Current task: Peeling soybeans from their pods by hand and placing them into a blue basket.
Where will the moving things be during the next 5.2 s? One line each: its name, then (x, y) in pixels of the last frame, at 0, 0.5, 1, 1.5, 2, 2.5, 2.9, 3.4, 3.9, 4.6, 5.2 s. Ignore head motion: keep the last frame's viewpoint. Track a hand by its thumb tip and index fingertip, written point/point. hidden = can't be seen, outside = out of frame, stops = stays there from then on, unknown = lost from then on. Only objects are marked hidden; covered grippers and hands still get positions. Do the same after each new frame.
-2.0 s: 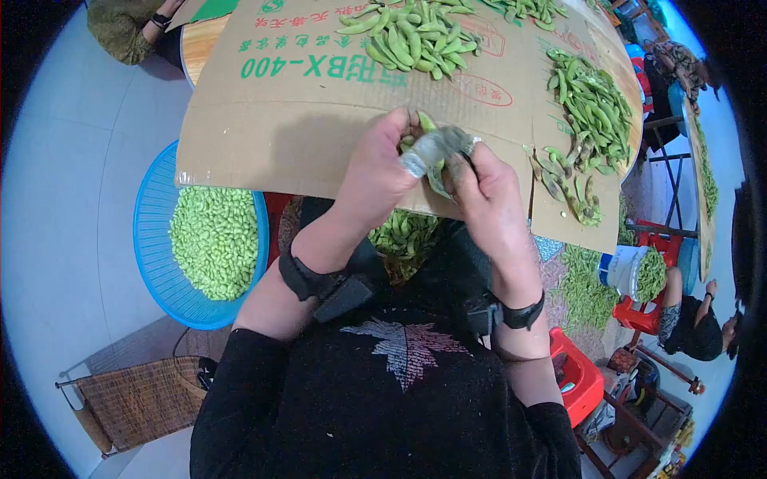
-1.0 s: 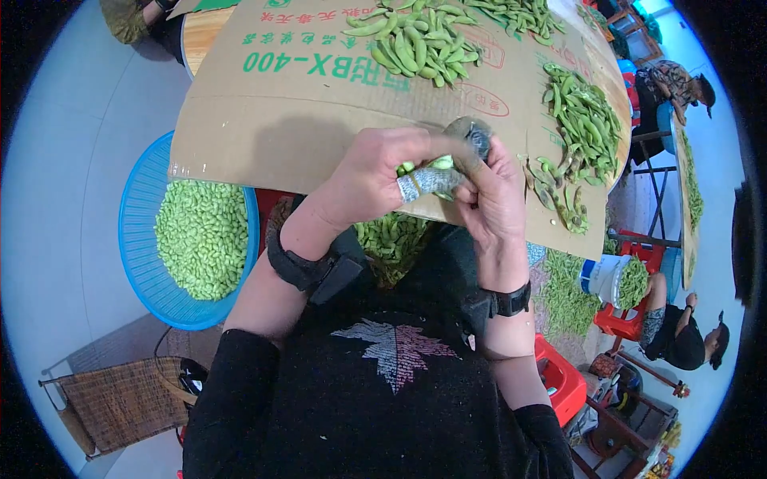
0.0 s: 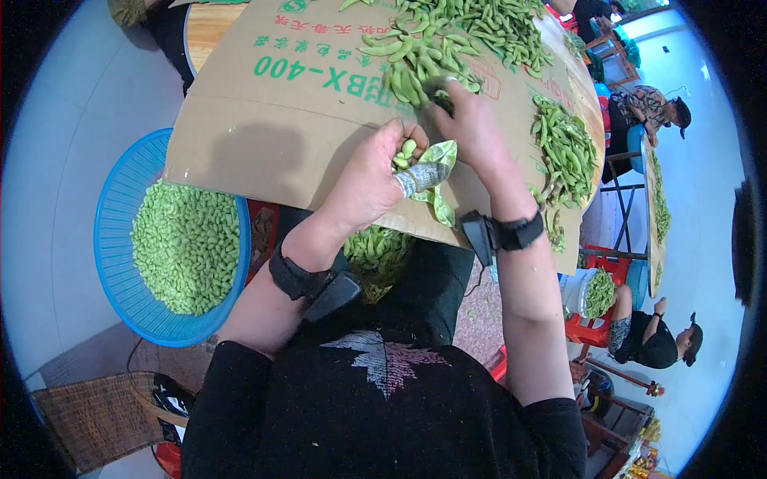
green soybean pod: (439, 158) (450, 190) (461, 188) (459, 214) (459, 214) (459, 214) (459, 214) (459, 214) (459, 214) (459, 214) hidden
green soybean pod: hidden (417, 128) (417, 128) (422, 121) (434, 164) (439, 181) (442, 154) (451, 182) (444, 232) hidden hidden
green soybean pod: hidden (402, 113) (402, 113) (402, 113) (402, 113) (402, 113) (402, 113) (402, 113) (402, 113) (345, 128) (401, 157)
handful of shelled soybeans: (405, 153) (424, 181) hidden hidden hidden hidden (406, 164) (419, 187) hidden hidden hidden
left hand: (434, 170)/(425, 149) (434, 186)/(437, 170) (407, 177)/(409, 168) (391, 151)/(402, 131) (408, 150)/(408, 134) (424, 164)/(436, 158) (438, 178)/(445, 152) (440, 197)/(456, 153) (345, 158)/(348, 133) (261, 162)/(259, 128) (405, 161)/(406, 157)
right hand: (432, 102)/(437, 88) (462, 182)/(467, 177) (469, 168)/(462, 166) (430, 142)/(443, 137) (452, 176)/(435, 192) (447, 183)/(441, 196) (457, 178)/(444, 182) (453, 168)/(451, 156) (430, 190)/(423, 183) (381, 129)/(380, 127) (446, 188)/(418, 197)

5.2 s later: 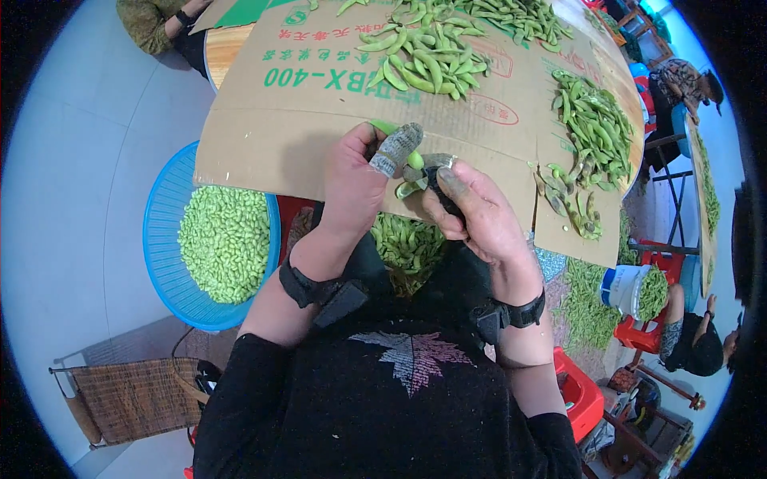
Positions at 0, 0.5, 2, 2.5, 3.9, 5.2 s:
green soybean pod: (400, 144) (416, 142) (409, 239) hidden hidden hidden
green soybean pod: hidden hidden hidden (409, 80) (418, 128) (433, 185)
left hand: (406, 148)/(405, 144) (431, 172)/(427, 152) (354, 114)/(356, 100) (363, 121)/(367, 101) (431, 149)/(424, 139) (373, 138)/(366, 118)
right hand: (444, 170)/(416, 181) (445, 169)/(433, 177) (420, 189)/(429, 178) (416, 99)/(429, 100) (443, 152)/(443, 162) (426, 150)/(415, 141)

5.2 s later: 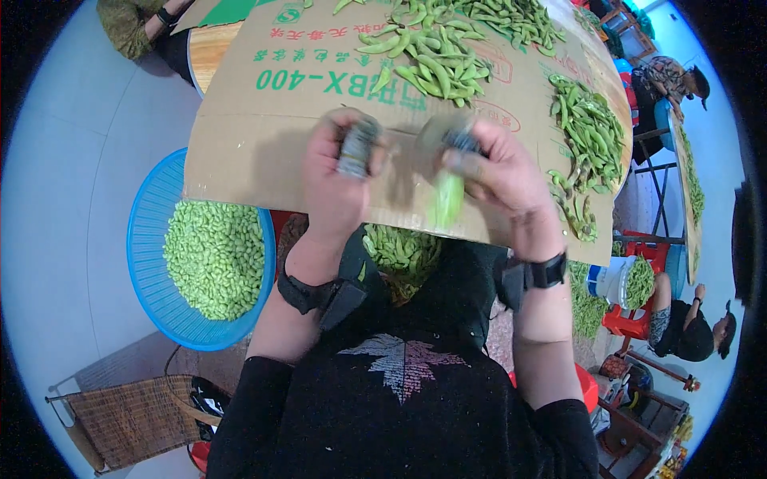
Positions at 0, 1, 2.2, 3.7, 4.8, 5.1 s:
green soybean pod: hidden (437, 152) (434, 187) hidden hidden hidden
green soybean pod: hidden (448, 105) (448, 105) (473, 172) (463, 166) (470, 177)
left hand: (384, 148)/(377, 127) (419, 157)/(423, 130) (422, 164)/(427, 160) (444, 176)/(456, 158) (436, 180)/(454, 151) (447, 187)/(463, 171)
right hand: (442, 163)/(427, 153) (464, 169)/(457, 195) (451, 185)/(437, 190) (483, 178)/(471, 194) (491, 82)/(492, 81) (489, 112)/(499, 107)

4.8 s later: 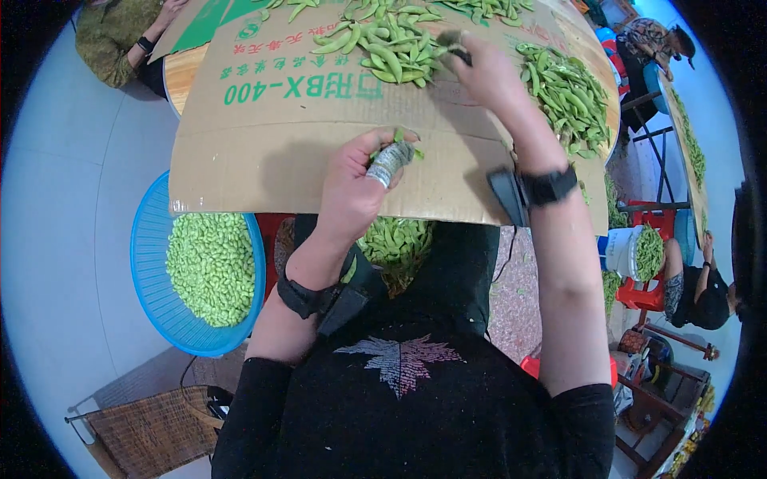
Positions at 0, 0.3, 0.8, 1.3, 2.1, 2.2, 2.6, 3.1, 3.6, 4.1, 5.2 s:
green soybean pod: (405, 145) (416, 155) (435, 210) hidden hidden hidden hidden hidden hidden hidden hidden
green soybean pod: hidden hidden (432, 81) (436, 107) (429, 160) (418, 138) (423, 141) (433, 157) (463, 166) hidden hidden
brown-spotted soybean pod: hidden (451, 61) (451, 61) (451, 61) (451, 61) (451, 61) (451, 61) (451, 61) (451, 61) (453, 78) (386, 204)
handful of shelled soybeans: hidden hidden hidden hidden hidden (395, 156) (386, 149) (374, 141) (362, 133) (358, 154) (350, 143)
left hand: (392, 165)/(405, 134) (405, 170)/(419, 152) (383, 182)/(399, 173) (396, 158)/(407, 145) (417, 155)/(424, 146) (421, 161)/(422, 145) (412, 157)/(415, 126) (418, 173)/(443, 135) (387, 155)/(388, 131) (361, 136)/(365, 115) (378, 139)/(381, 116)
right hand: (442, 60)/(445, 59) (447, 90)/(458, 84) (431, 183)/(429, 173) (451, 122)/(455, 123) (434, 170)/(428, 182) (434, 171)/(433, 178) (453, 148)/(450, 138) (439, 146)/(436, 136) (452, 140)/(446, 139) (460, 84)/(468, 82) (451, 83)/(460, 81)

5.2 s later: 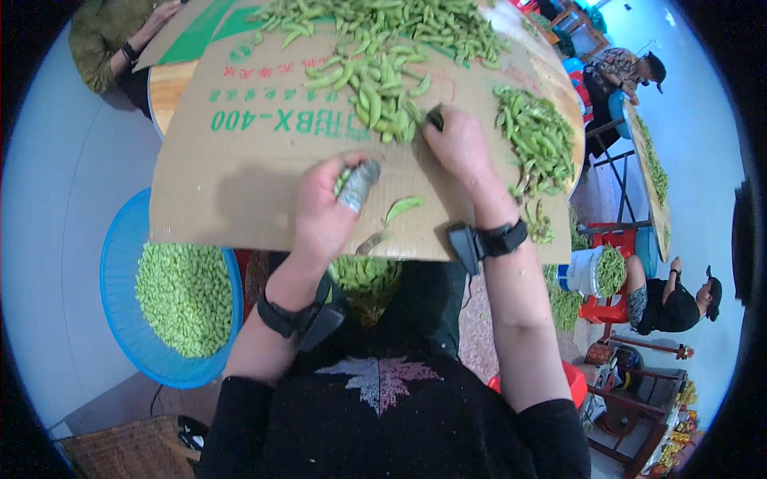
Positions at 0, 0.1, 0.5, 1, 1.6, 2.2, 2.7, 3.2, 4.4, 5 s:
green soybean pod: (403, 207) (403, 207) (410, 193) (387, 168) (389, 181) (394, 168) (418, 175) (438, 211) (418, 207) (461, 230)
handful of shelled soybeans: (342, 182) (354, 191) hidden hidden hidden (385, 185) (387, 186) (399, 197) (388, 213) (356, 185)
left hand: (369, 180)/(373, 158) (380, 189)/(386, 165) (387, 203)/(408, 172) (382, 191)/(377, 159) (382, 187)/(374, 165) (412, 186)/(406, 179) (416, 191)/(418, 151) (439, 217)/(439, 147) (417, 223)/(430, 194) (364, 154)/(380, 157)
right hand: (437, 126)/(445, 124) (443, 137)/(452, 134) (426, 189)/(426, 189) (406, 190)/(400, 183) (414, 201)/(411, 218) (422, 197)/(416, 202) (459, 163)/(447, 159) (443, 175)/(435, 178) (432, 198)/(431, 196) (484, 178)/(475, 167)

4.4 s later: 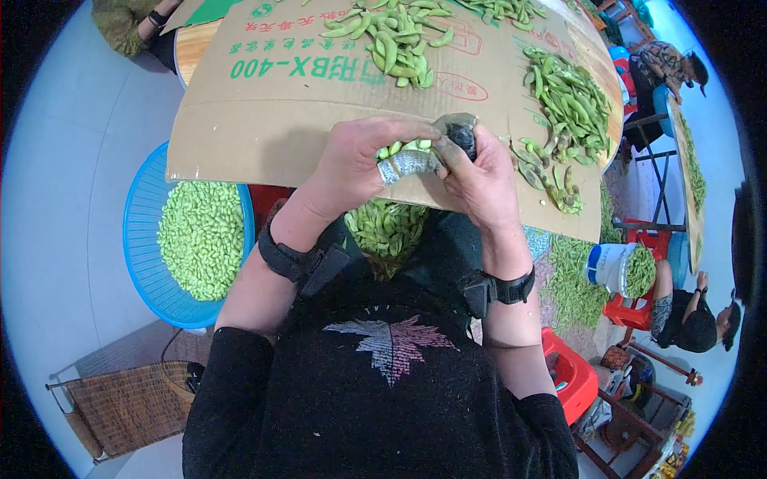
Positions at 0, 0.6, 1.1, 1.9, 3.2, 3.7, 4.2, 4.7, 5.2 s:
green soybean pod: (424, 146) (469, 172) hidden hidden hidden hidden hidden hidden hidden
green soybean pod: hidden (415, 145) (434, 107) (409, 129) hidden hidden hidden hidden hidden
brown-spotted soybean pod: hidden (378, 180) hidden hidden (417, 161) (456, 116) hidden hidden hidden
handful of shelled soybeans: (391, 150) (356, 118) (381, 127) (374, 141) hidden hidden (284, 167) hidden hidden
left hand: (423, 163)/(436, 131) (364, 87)/(382, 92) (402, 123)/(406, 111) (406, 145)/(410, 124) (402, 158)/(426, 149) (374, 141)/(388, 123) (305, 161)/(316, 144) (169, 222)/(151, 212) (387, 155)/(413, 127)
right hand: (440, 138)/(440, 137) (496, 118)/(487, 106) (449, 123)/(458, 117) (437, 157)/(423, 175) (441, 141)/(423, 134) (460, 151)/(460, 148) (411, 217)/(407, 207) (442, 90)/(449, 83) (449, 114)/(450, 128)

